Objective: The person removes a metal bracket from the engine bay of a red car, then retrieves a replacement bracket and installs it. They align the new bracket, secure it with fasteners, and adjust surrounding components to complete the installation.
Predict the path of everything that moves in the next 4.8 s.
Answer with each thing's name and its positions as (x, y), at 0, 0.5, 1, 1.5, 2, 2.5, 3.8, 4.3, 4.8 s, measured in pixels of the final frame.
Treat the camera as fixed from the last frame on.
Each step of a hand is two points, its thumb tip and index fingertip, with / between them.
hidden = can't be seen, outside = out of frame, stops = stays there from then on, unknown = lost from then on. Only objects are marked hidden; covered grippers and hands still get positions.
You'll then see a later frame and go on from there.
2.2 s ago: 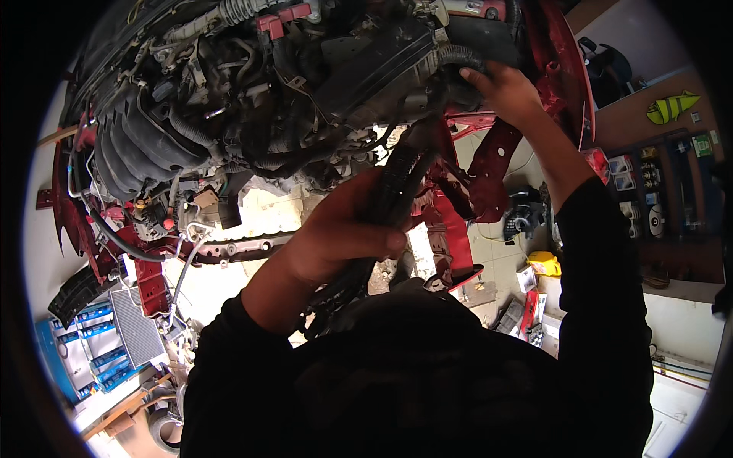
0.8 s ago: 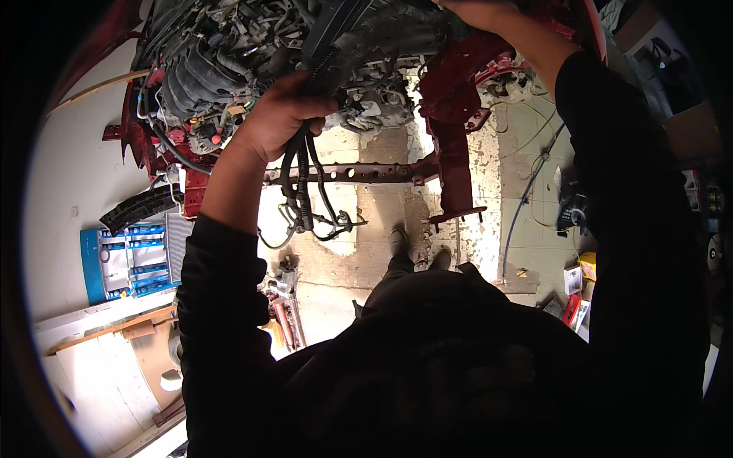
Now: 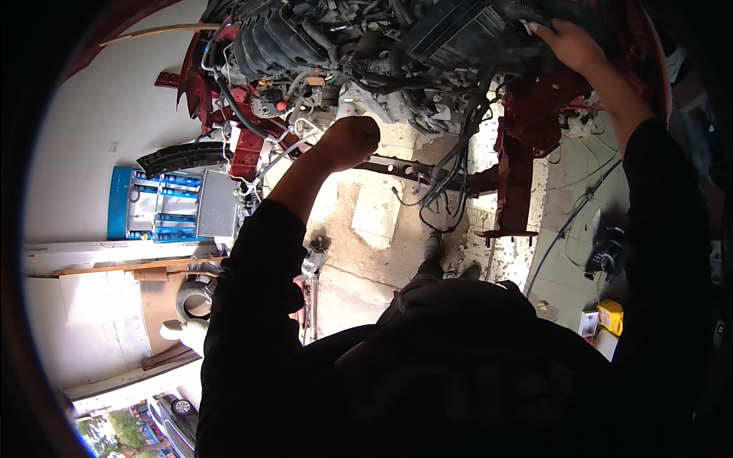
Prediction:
black wiring harness bundle: (460, 155) (487, 149) (479, 162) (494, 163) (442, 161) (408, 149) (381, 140) (397, 168) (399, 161)
black fuse box with metal bracket: (456, 29) (450, 38) (446, 44) (449, 44) (448, 41) (457, 42) (461, 49) (465, 41) (465, 40)
left hand: (375, 142)/(374, 146) (484, 161)/(487, 148) (462, 189)/(469, 174) (496, 201)/(492, 192) (412, 207)/(405, 204) (360, 198)/(350, 183) (320, 177)/(311, 167) (320, 202)/(333, 182) (338, 208)/(352, 184)
right hand: (533, 25)/(552, 24) (542, 29)/(560, 33) (534, 29)/(558, 35) (535, 28)/(560, 36) (538, 32)/(564, 43) (537, 35)/(558, 44) (543, 33)/(565, 34) (542, 31)/(555, 30) (540, 32)/(558, 32)

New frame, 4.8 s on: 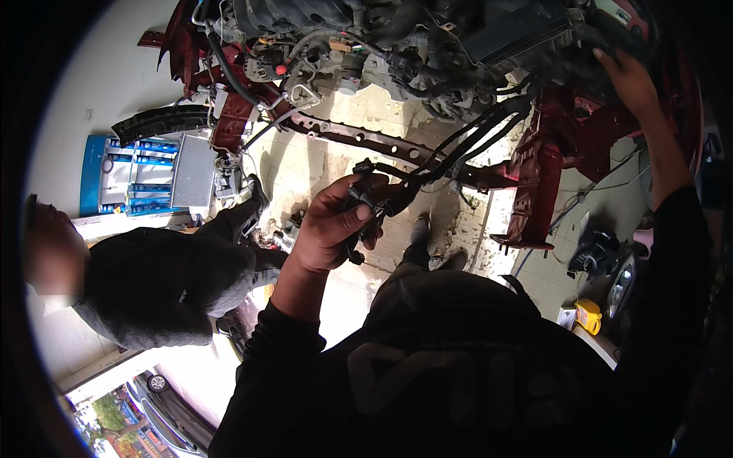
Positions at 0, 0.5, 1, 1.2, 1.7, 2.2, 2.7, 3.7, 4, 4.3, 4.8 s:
black wiring harness bundle: (441, 160) (453, 168) (457, 150) (488, 145) (529, 135) (531, 153) (522, 152) (603, 76) (587, 85) (581, 94) (568, 80)
black fuse box with metal bracket: (515, 34) (517, 34) (519, 33) (524, 32) (528, 38) (518, 23) (526, 27) outside outside outside (528, 9)
left hand: (362, 208)/(375, 177) (424, 269)/(443, 211) (360, 222)/(359, 200) (412, 192)/(403, 159) (532, 162)/(521, 148) (517, 191)/(516, 172) (499, 198)/(493, 162) (600, 91)/(586, 83) (608, 83)/(598, 87) (615, 86)/(601, 91) (583, 99)/(587, 86)
right hand: (595, 50)/(607, 53) (596, 49)/(609, 56) (594, 53)/(609, 64) (598, 52)/(616, 70) (614, 61)/(614, 59) (611, 66)/(619, 71) (605, 68)/(613, 66) (591, 27)/(598, 43) (651, 131)/(647, 135) (568, 117)/(568, 107) (559, 94)/(565, 91)

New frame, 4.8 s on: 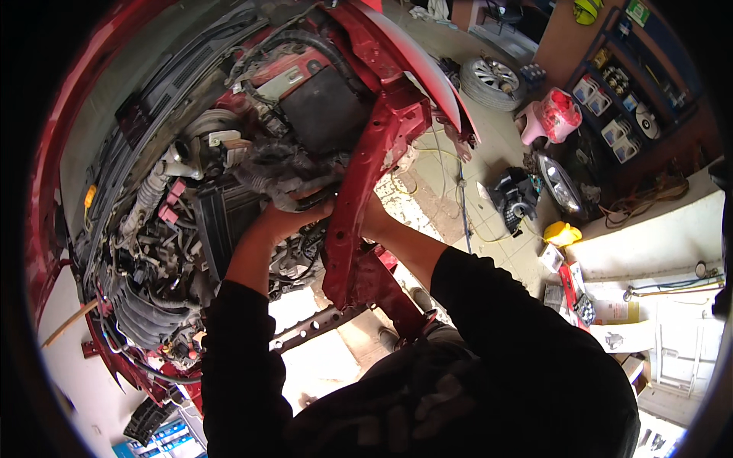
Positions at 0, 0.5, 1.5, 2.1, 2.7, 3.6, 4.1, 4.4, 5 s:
black wiring harness bundle: (315, 200) (308, 205) (389, 210) (353, 213) (346, 217) (402, 191) (416, 174) (420, 182) (428, 167)
black fuse box with metal bracket: (229, 223) (234, 225) (236, 241) (236, 241) (236, 241) (236, 241) (236, 241) (236, 241) (244, 258)
left hand: (331, 209)/(330, 182) (324, 227)/(323, 186) (318, 256)/(329, 218) (324, 242)/(327, 225) (330, 255)/(335, 230) (326, 262)/(326, 209) (319, 249)/(325, 223) (329, 244)/(329, 240) (309, 240)/(309, 217)
right hand: (326, 211)/(329, 198) (324, 184)/(311, 188) (395, 170)/(395, 159) (388, 164)/(375, 160) (380, 175)/(362, 171) (403, 153)/(402, 141) (431, 151)/(428, 127) (424, 190)/(432, 183) (457, 167)/(453, 159)

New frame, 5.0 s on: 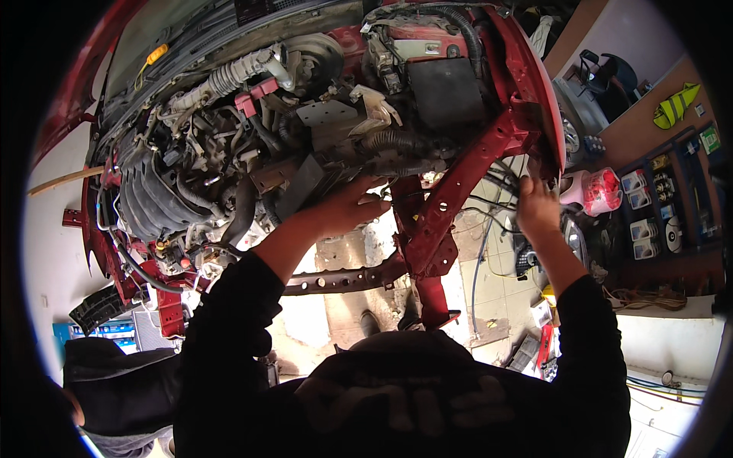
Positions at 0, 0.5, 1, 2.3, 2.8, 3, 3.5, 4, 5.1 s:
black wiring harness bundle: (502, 185) (491, 196) (510, 232) (472, 238) (475, 224) (459, 190) (476, 171) (471, 182) (429, 193)
black fuse box with metal bracket: (318, 185) (317, 174) (335, 219) (309, 173) (358, 149) (366, 147) (387, 144) (388, 170) (361, 201)
left hand: (391, 198)/(389, 177) (410, 175)/(391, 141) (399, 219)/(392, 197) (302, 191)/(315, 135) (364, 170)/(360, 123) (371, 171)/(367, 125) (386, 167)/(388, 119) (376, 198)/(373, 136) (351, 225)/(356, 184)
right hand: (524, 197)/(524, 189) (527, 207)/(526, 199) (570, 258)/(575, 251) (519, 255)/(523, 255) (473, 238)/(483, 212) (445, 200)/(450, 194) (461, 176)/(468, 169) (454, 187)/(460, 180) (495, 224)/(495, 217)

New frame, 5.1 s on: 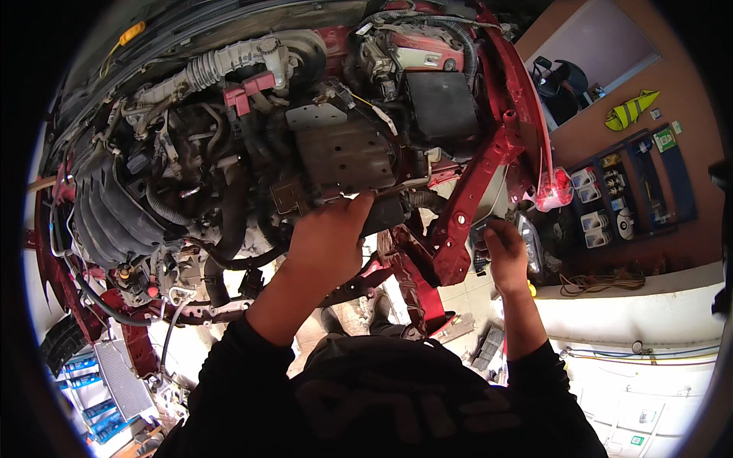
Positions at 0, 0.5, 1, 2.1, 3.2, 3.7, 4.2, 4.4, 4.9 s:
black fuse box with metal bracket: (369, 214) (352, 223) (351, 235) (349, 229) (373, 197) (384, 178) (343, 245) (341, 244) (338, 240)
left hand: (356, 239)/(365, 196) (337, 247)/(332, 202) (335, 322)/(333, 302) (292, 237)/(336, 230) (343, 270)/(334, 247) (277, 226)/(274, 219) (248, 215)/(263, 204) (242, 213)/(257, 201) (237, 214)/(255, 201)
right hand: (486, 230)/(484, 223) (512, 167)/(503, 169) (464, 142)/(456, 143) (420, 153)/(425, 156) (403, 209)/(416, 158) (395, 196)/(409, 146) (353, 240)/(349, 231) (351, 242)/(347, 235) (347, 236)/(346, 226)

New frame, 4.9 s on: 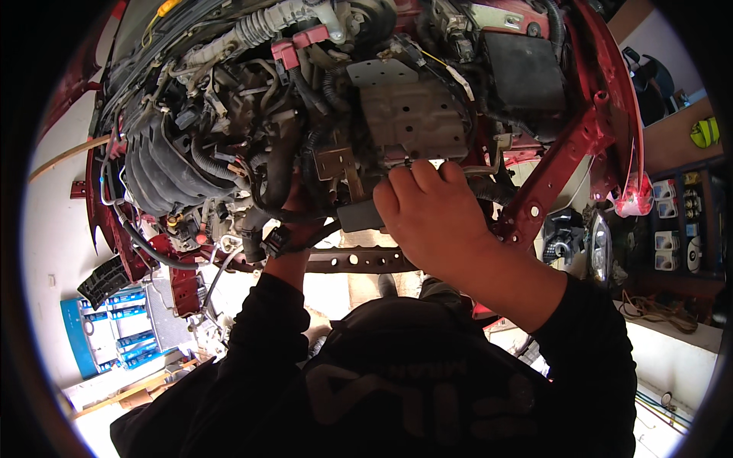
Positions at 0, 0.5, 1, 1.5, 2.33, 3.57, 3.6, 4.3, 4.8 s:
black fuse box with metal bracket: (387, 211) (378, 192) (376, 195) (394, 167) (380, 198) (402, 202) (400, 202) (398, 209) (399, 169)
left hand: (292, 170)/(313, 158) (303, 156)/(317, 146) (338, 263)/(333, 251) (372, 148)/(372, 142) (347, 163)/(353, 154) (342, 169)/(337, 163) (342, 169)/(337, 164) (350, 164)/(344, 163) (343, 140)/(337, 144)
right hand: (400, 207)/(400, 196) (393, 216)/(393, 176) (397, 213)/(401, 181) (396, 190)/(401, 152) (390, 208)/(389, 187) (501, 218)/(507, 205) (501, 218)/(509, 206) (494, 200)/(509, 197) (499, 132)/(500, 124)

